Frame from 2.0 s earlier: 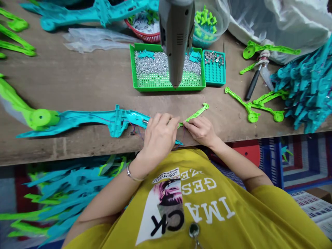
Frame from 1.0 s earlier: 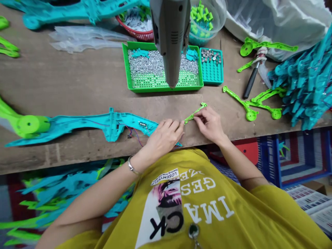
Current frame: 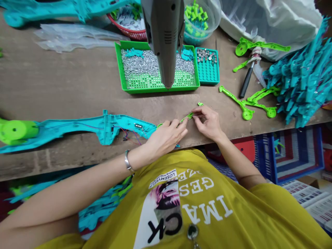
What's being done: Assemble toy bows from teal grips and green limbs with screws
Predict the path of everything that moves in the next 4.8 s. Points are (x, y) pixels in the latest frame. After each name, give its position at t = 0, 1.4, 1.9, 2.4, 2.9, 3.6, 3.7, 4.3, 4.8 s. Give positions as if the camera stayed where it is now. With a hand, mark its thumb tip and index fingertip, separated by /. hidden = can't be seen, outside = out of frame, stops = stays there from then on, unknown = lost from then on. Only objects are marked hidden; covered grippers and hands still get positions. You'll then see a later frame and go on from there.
green ribbed limb half: (189, 116) (189, 116) (191, 115) (178, 125) (175, 127) stops
thin red and blue wire: (134, 136) (134, 136) (134, 136) (134, 136) (125, 153) (123, 138) (123, 138) (124, 134) (123, 132)
left hand: (177, 134)/(183, 134) (178, 134)/(183, 133) (177, 134)/(181, 130) (187, 147)/(176, 142) (173, 136)/(170, 133) (165, 126)/(164, 127) (168, 126)/(166, 127) (166, 125)/(165, 128) (164, 127)/(165, 131)
right hand: (195, 116)/(192, 114) (196, 116)/(192, 115) (199, 117)/(193, 112) (178, 121)/(177, 123) (177, 123)/(177, 124) stops

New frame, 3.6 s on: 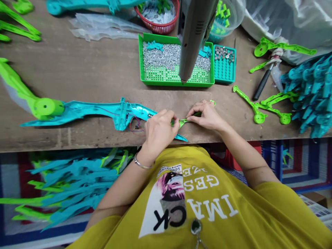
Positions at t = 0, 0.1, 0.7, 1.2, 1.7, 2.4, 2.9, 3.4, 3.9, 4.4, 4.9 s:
green ribbed limb half: (184, 120) (184, 120) (185, 121) (185, 121) (189, 119) (182, 122) (182, 123) (181, 123) (182, 123) (179, 124) (179, 124)
thin red and blue wire: (138, 125) (137, 125) (138, 122) (138, 120) (140, 122) (163, 118) (166, 127) (165, 120) (164, 117) (163, 116) (157, 116)
left hand: (176, 119)/(175, 121) (179, 120)/(176, 121) (176, 119)/(175, 122) (175, 120)/(174, 124) (175, 120)/(174, 123) (159, 118)/(158, 119) (162, 127)/(163, 130) (160, 118)/(160, 120) (159, 116)/(158, 118) (157, 115)/(157, 117) (150, 115)/(153, 118)
right hand: (187, 119)/(187, 119) (187, 119)/(188, 119) (187, 119)/(188, 120) (188, 119)/(188, 120) (182, 120)/(180, 120) (182, 120)/(174, 123) (183, 120)/(177, 125) (182, 120)/(177, 124) (182, 119)/(172, 121) (180, 121)/(172, 123) (176, 123)/(164, 119)

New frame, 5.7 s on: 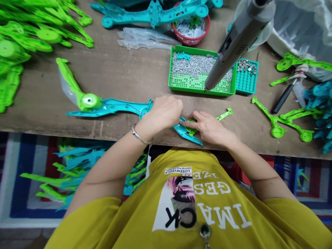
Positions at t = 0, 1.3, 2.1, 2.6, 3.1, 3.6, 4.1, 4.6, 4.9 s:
translucent plastic blade insert: hidden hidden (266, 107) (239, 124) (237, 125) (217, 127) stops
green ribbed limb half: (195, 128) (208, 123) stops
thin red and blue wire: (183, 120) (183, 117) (182, 117) (182, 117) (182, 118) (167, 100) stops
left hand: (176, 115)/(176, 115) (177, 113)/(176, 118) (175, 116)/(179, 114) (176, 115)/(180, 114) (182, 109)/(184, 109) (191, 128)/(199, 123) (191, 128)/(199, 123) (193, 130)/(199, 124) (197, 134)/(201, 125)
right hand: (194, 130)/(180, 122) (300, 50)/(305, 49) (259, 125)/(260, 118) (238, 123)/(246, 116) (234, 124)/(237, 121) (217, 125)/(220, 123) (216, 125)/(218, 123) (212, 124)/(216, 123) (209, 125)/(215, 125)

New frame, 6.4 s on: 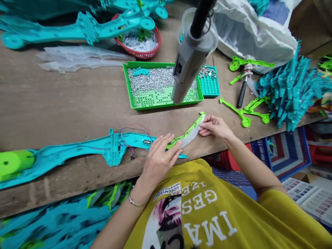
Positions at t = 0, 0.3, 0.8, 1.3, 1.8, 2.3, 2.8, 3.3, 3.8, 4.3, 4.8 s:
green limb cover half: (251, 62) (251, 62) (251, 62) (251, 62) (257, 59) (250, 79) (241, 106) (207, 129) (188, 132) (189, 132) (191, 128)
green ribbed limb half: (237, 78) (237, 78) (237, 78) (237, 78) (237, 78) (229, 93) (219, 110) (225, 110) stops
left hand: (179, 149)/(181, 143) (179, 149)/(181, 142) (178, 148)/(180, 142) (177, 149)/(181, 141) (181, 149)/(181, 133) (181, 150)/(179, 132) (180, 150)/(178, 131) (196, 156)/(189, 134) (182, 145)/(178, 133) (183, 144)/(178, 132) (187, 144)/(187, 127)
right hand: (196, 124)/(203, 122) (199, 118)/(207, 114) (198, 118)/(205, 112) (231, 88)/(226, 84) (256, 65)/(253, 59) unknown

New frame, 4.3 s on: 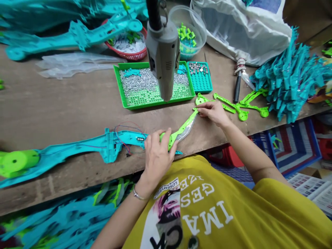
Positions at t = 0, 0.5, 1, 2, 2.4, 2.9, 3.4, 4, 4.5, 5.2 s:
grey electric screwdriver: (164, 61) (164, 61) (164, 61) (164, 61) (164, 61) (164, 61) (164, 61) (164, 62) (175, 57) (169, 55)
translucent plastic blade insert: (187, 130) (187, 130) (187, 130) (186, 135) (184, 131) (181, 130) (179, 129) (172, 131) (166, 131) (166, 131)
green limb cover half: (182, 129) (185, 124) (185, 124) (184, 129) (182, 126) (180, 126) (178, 125) (170, 126) (163, 128) (163, 128)
teal bow grip with green limb: (109, 145) (109, 145) (109, 145) (98, 145) (88, 147) (81, 146) (85, 140) (88, 135) (92, 139) (92, 139)
left hand: (176, 141)/(170, 129) (181, 140)/(179, 124) (180, 141)/(180, 125) (166, 139)/(169, 129) (164, 142)/(164, 138) (163, 140)/(166, 137) (160, 139)/(164, 136) (151, 132)/(155, 129) (163, 149)/(156, 129) (160, 146)/(156, 129)
right hand: (195, 110)/(196, 108) (192, 111)/(196, 109) (192, 110)/(198, 109) (178, 130)/(182, 125) (173, 133)/(178, 126) (163, 140)/(169, 136) (156, 150)/(164, 141) (156, 98)/(171, 67) (148, 64)/(151, 64) (144, 64)/(149, 61)

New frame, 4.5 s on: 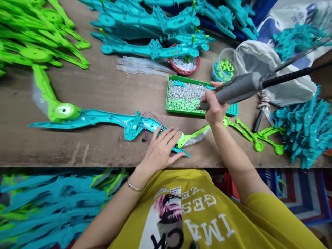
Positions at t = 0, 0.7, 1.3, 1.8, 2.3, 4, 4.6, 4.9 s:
grey electric screwdriver: (234, 90) (230, 87) (229, 101) (229, 119) (227, 91) (229, 125) (239, 94) (235, 91)

